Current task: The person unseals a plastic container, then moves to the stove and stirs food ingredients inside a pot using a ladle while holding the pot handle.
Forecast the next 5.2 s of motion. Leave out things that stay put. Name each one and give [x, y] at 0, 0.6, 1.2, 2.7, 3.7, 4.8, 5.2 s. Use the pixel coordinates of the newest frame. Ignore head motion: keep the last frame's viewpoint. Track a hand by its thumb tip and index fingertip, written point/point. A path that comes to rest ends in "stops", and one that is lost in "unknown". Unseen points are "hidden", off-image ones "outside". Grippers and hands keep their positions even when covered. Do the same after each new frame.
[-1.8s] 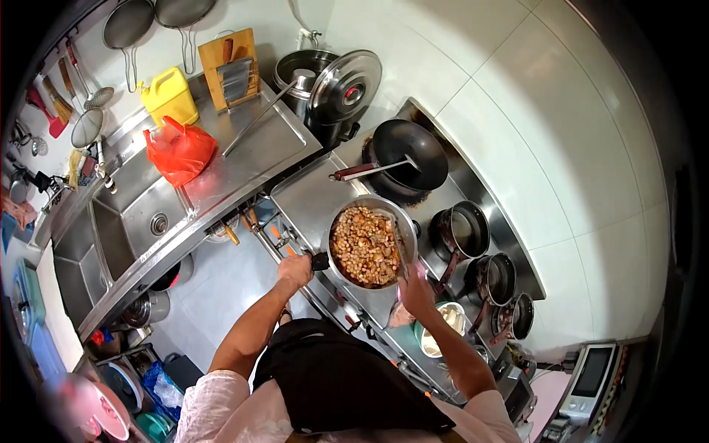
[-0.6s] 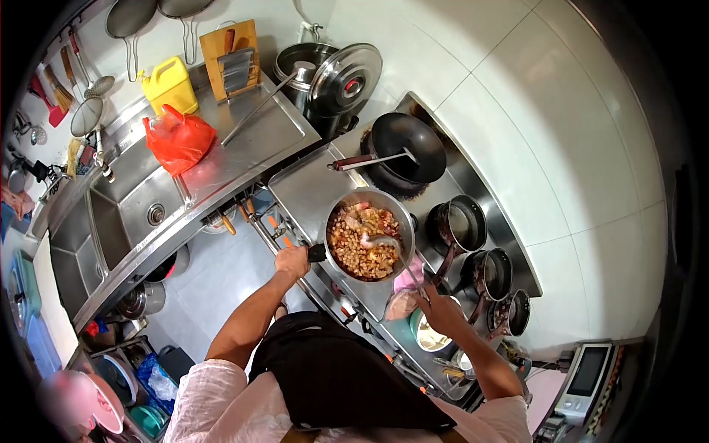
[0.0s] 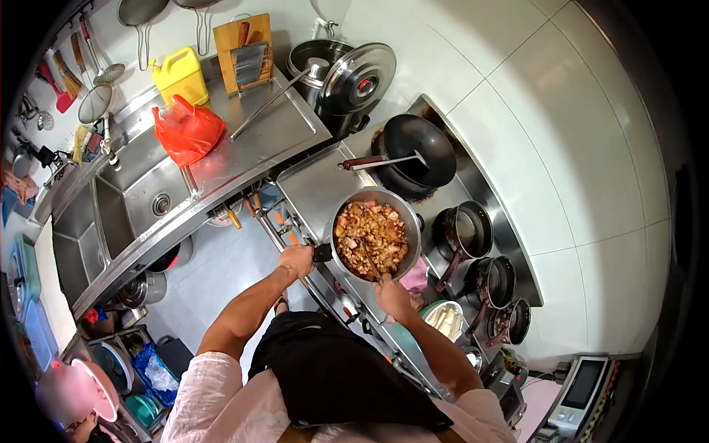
steel ladle: [371, 264] [390, 238] [388, 255] [385, 245] [388, 275] [405, 251] [394, 232]
right hand: [377, 284]/[383, 280] [399, 275]/[407, 270] [405, 293]/[411, 286] [391, 284]/[389, 286] [408, 309]/[411, 296] [400, 285]/[405, 279] [392, 264]/[402, 256]

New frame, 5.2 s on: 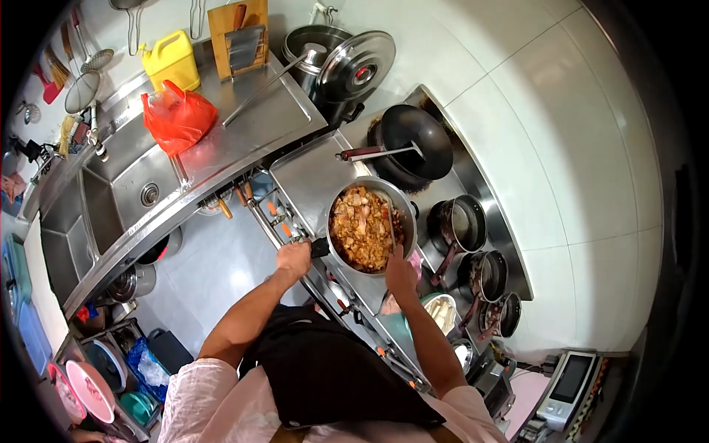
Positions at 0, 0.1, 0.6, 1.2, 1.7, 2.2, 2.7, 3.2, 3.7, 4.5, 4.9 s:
steel ladle: [392, 226] [392, 224] [399, 230] [397, 234] [403, 222] [401, 234] [392, 264] [388, 277] [399, 240] [394, 227] [393, 264]
right hand: [390, 258]/[399, 250] [392, 256]/[402, 248] [403, 254]/[407, 250] [415, 281]/[417, 268] [419, 269]/[424, 256] [420, 266]/[424, 265] [397, 275]/[400, 273] [388, 295]/[387, 293] [415, 289]/[422, 279] [404, 243]/[406, 237] [398, 283]/[405, 282]

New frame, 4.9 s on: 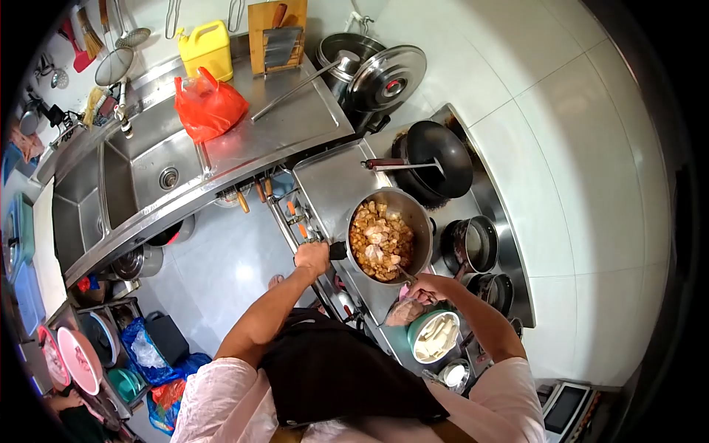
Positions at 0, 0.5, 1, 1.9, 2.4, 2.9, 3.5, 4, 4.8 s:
steel ladle: [405, 275] [403, 278] [412, 263] [423, 257] [411, 274] [399, 279] [414, 258] [402, 245] [411, 240]
right hand: [408, 294]/[415, 294] [405, 304]/[409, 300] [409, 304]/[415, 300] [433, 281]/[435, 280] [418, 292]/[425, 289] [394, 293]/[400, 294] [413, 293]/[421, 295] [420, 282]/[430, 280] [440, 268]/[450, 266]

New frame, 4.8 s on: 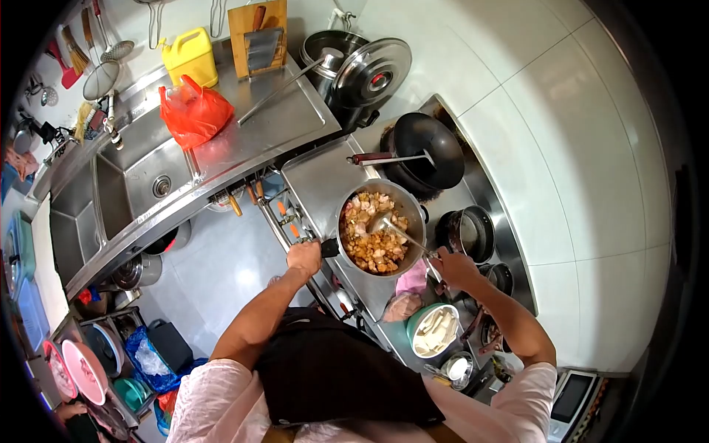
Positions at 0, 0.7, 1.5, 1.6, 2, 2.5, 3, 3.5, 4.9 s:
steel ladle: [401, 234] [400, 267] [387, 271] [385, 265] [380, 257] [386, 243] [364, 249] [411, 242] [390, 262]
right hand: [432, 261]/[443, 258] [427, 279]/[436, 293] [392, 289]/[398, 303] [388, 286]/[392, 299] [381, 281]/[383, 288] [385, 282]/[382, 294] [376, 280]/[388, 280] [425, 283]/[432, 287] [401, 288]/[407, 294]

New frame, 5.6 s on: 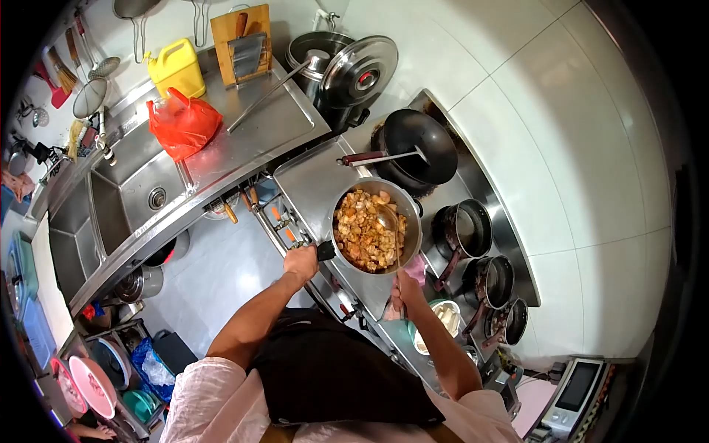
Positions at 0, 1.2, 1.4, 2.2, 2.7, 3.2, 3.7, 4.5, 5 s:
steel ladle: [394, 238] [392, 274] [373, 273] [383, 241] [365, 234] [410, 244] [403, 267] [386, 244] [384, 223]
right hand: [398, 268]/[393, 283] [418, 299]/[428, 310] [392, 292]/[399, 307] [391, 272]/[384, 288] [376, 261]/[387, 264] [435, 286]/[445, 285] [421, 290]/[426, 293] [395, 283]/[398, 287] [390, 252]/[395, 260]

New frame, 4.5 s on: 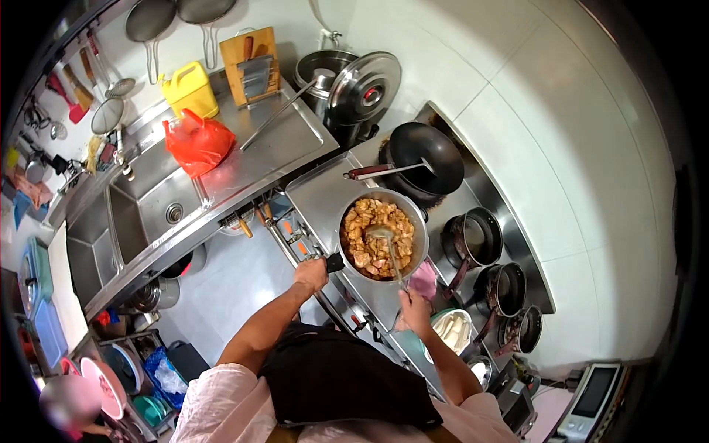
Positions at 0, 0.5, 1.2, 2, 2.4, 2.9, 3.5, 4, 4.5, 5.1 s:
steel ladle: [392, 254] [390, 233] [394, 230] [416, 251] [411, 262] [404, 228] [417, 250] [403, 279] [393, 282] [412, 276]
right hand: [402, 291]/[405, 295] [397, 261]/[403, 269] [413, 266]/[423, 264] [418, 260]/[427, 271] [417, 293]/[424, 296] [420, 265]/[428, 259] [435, 274]/[440, 278] [412, 299]/[420, 296] [392, 300]/[397, 299] [406, 312]/[410, 310]

